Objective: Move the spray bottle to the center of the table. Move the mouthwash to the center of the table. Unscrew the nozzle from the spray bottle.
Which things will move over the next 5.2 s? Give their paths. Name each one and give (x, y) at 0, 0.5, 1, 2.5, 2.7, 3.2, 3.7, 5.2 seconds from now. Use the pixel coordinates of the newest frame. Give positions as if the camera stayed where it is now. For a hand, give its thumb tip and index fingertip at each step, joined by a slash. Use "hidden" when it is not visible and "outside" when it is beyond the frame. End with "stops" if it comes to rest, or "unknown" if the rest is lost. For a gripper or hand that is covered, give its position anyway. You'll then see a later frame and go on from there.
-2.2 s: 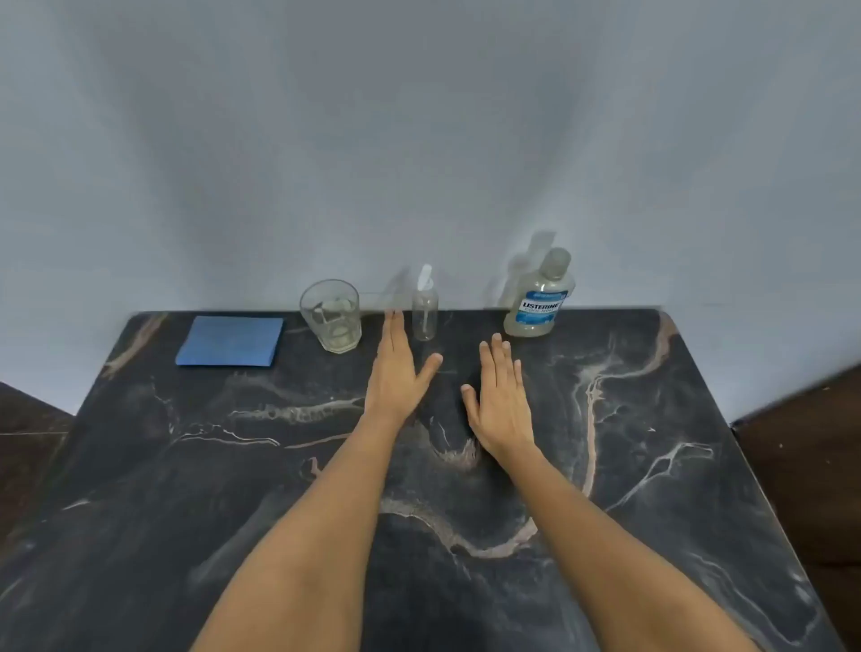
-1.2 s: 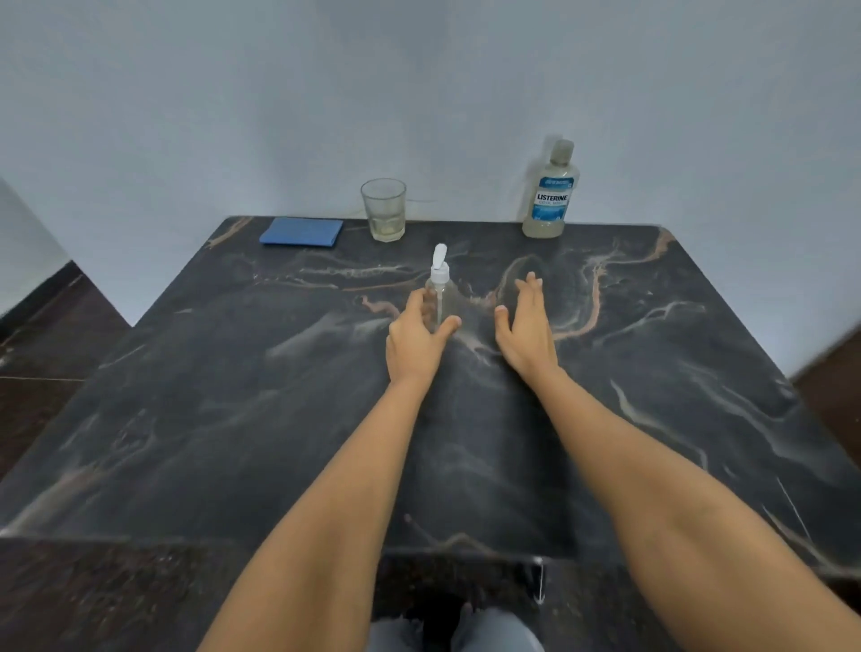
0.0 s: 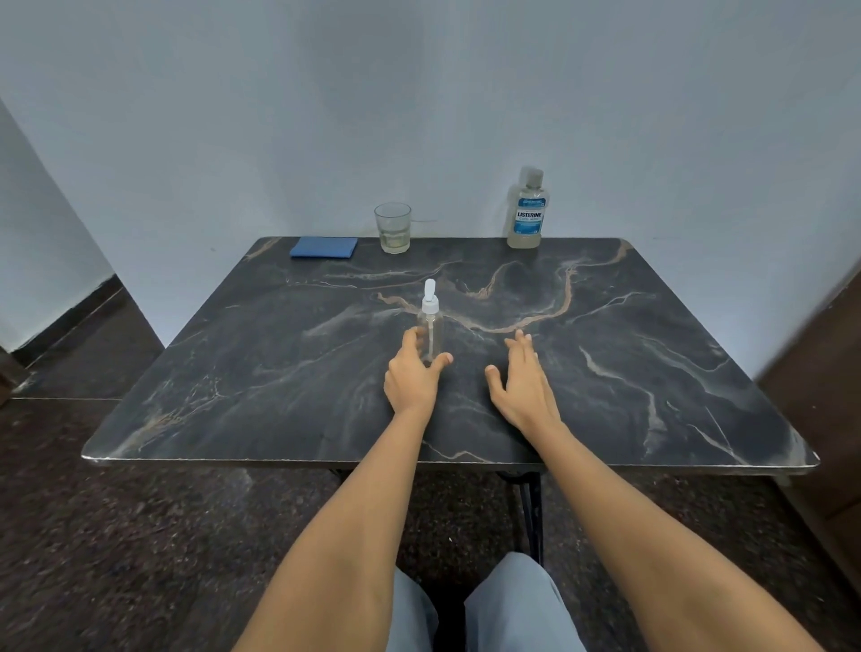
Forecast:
white pump nozzle with tube: (430, 300) (431, 300) (431, 300) (431, 300) (431, 300) (431, 300) (432, 297) (450, 261)
Listerine mouthwash bottle: (529, 216) (529, 216) (529, 216) (584, 325) (585, 324) (563, 311) stops
translucent mouthwash cap: (534, 177) (534, 177) (534, 177) (585, 276) stops
left hand: (451, 354)/(422, 332) (492, 359)/(483, 351) (505, 313)/(494, 306) (469, 362)/(467, 390) (447, 357)/(419, 351) (447, 351)/(421, 336) (435, 355)/(424, 338) (439, 351)/(420, 334)
right hand: (493, 365)/(509, 338) (524, 337)/(538, 318) (517, 264)/(558, 249) (535, 342)/(580, 336) (533, 344)/(577, 334) (492, 351)/(530, 336) (421, 299)/(436, 300) (445, 269)/(453, 253)

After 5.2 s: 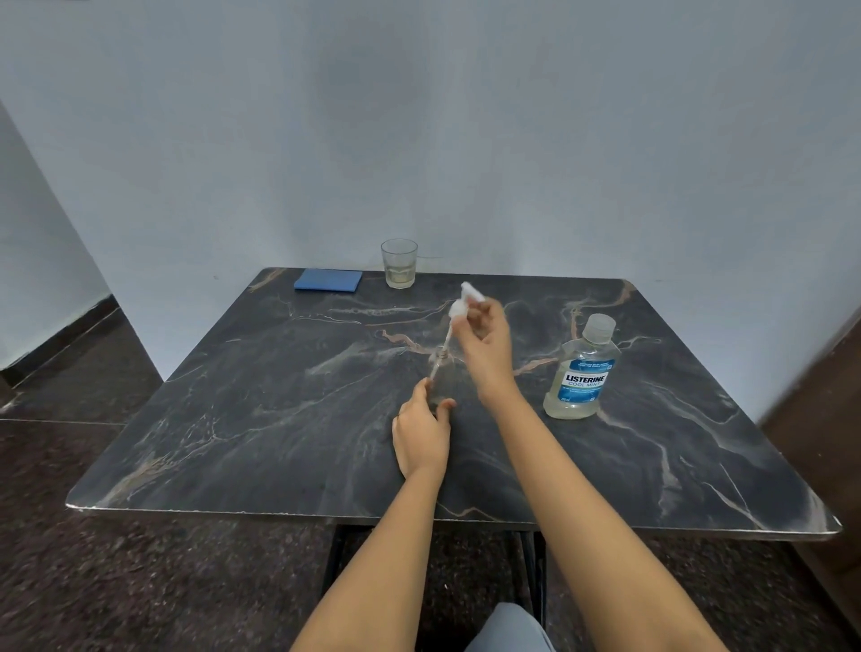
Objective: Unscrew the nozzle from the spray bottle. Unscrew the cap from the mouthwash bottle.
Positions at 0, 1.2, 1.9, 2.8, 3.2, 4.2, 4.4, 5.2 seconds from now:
white pump nozzle with tube: (460, 308) (492, 390) stops
translucent mouthwash cap: (599, 328) hidden hidden hidden hidden (604, 324) (644, 288) (629, 413)
left hand: (445, 396)/(425, 378) (445, 392)/(406, 381) (595, 398)/(576, 365) (591, 404)/(592, 381) (590, 402)/(590, 380) (591, 410)/(591, 385) (596, 410)/(593, 383) (459, 399)/(412, 375)
right hand: (455, 316)/(464, 300) (534, 298)/(559, 301) (566, 305)/(599, 330) (553, 318)/(610, 328) (581, 307)/(604, 336) (582, 334)/(587, 330) (626, 297)/(623, 284) (616, 408)/(644, 377)

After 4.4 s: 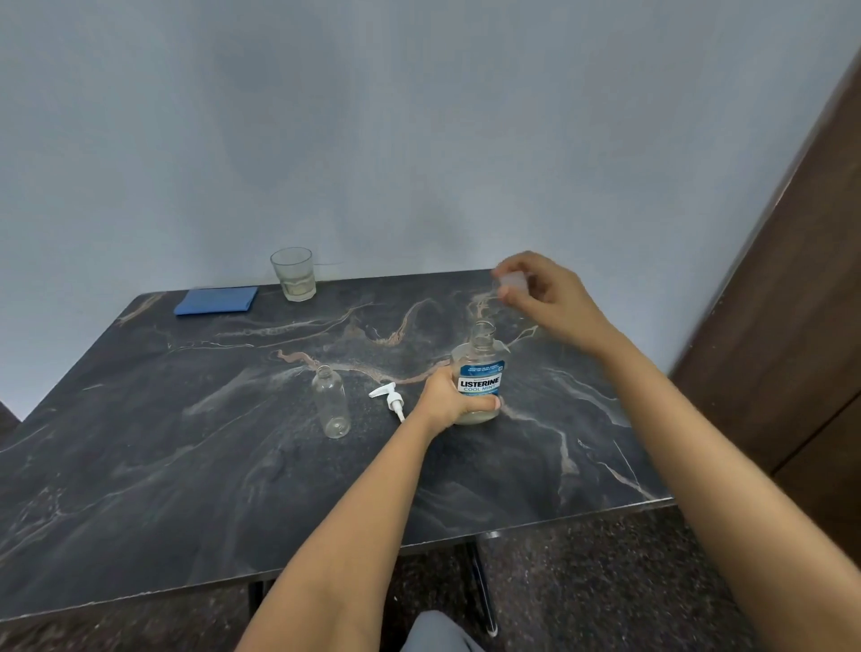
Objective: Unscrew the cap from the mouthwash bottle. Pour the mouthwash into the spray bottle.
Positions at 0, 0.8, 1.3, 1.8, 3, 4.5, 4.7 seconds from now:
Listerine mouthwash bottle: (479, 380) (477, 381) (468, 381) (405, 365) (391, 364) stops
translucent mouthwash cap: (513, 284) (524, 407) (524, 407) (524, 407) hidden hidden hidden
left hand: (494, 408)/(488, 381) (351, 420)/(297, 402) (345, 421)/(322, 398) stops
right hand: (499, 294)/(496, 281) (512, 404)/(536, 368) (458, 395)/(470, 362) (408, 383)/(404, 343) (400, 374)/(382, 327) (403, 364)/(375, 324) (402, 364)/(375, 324)

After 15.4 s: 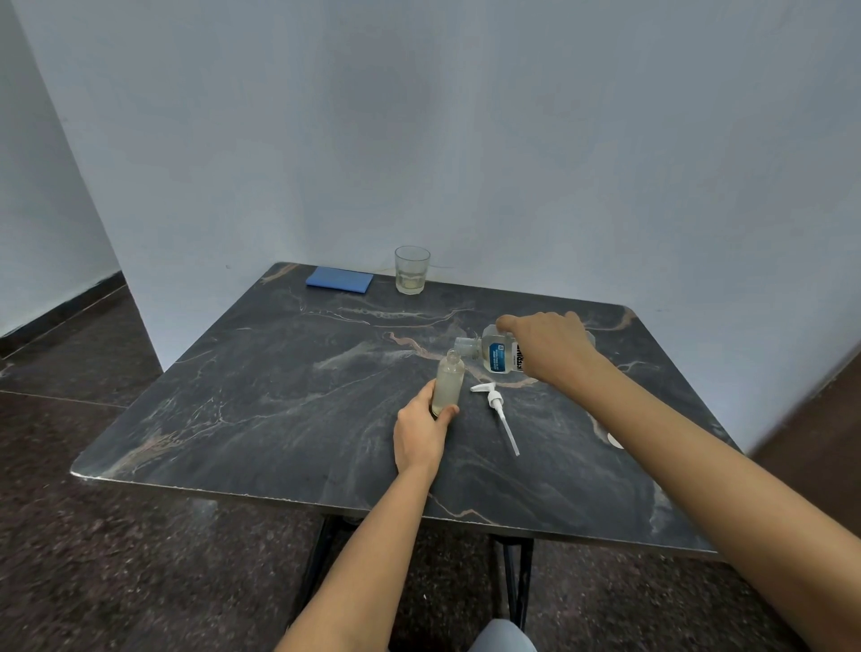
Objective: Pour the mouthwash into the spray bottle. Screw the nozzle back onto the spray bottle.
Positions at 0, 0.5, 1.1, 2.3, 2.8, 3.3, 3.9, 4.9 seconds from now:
white pump nozzle with tube: (495, 399) (495, 399) (495, 399) (495, 399) (495, 399) (495, 399) (478, 358) (460, 326)
Listerine mouthwash bottle: (506, 351) (506, 352) (505, 351) (525, 370) (564, 385) stops
right hand: (530, 345)/(501, 319) (531, 343)/(501, 317) (532, 341)/(502, 318) (526, 381)/(530, 344) (554, 395)/(578, 373) (539, 393)/(552, 376) (483, 351)/(486, 338) (459, 331)/(461, 318)

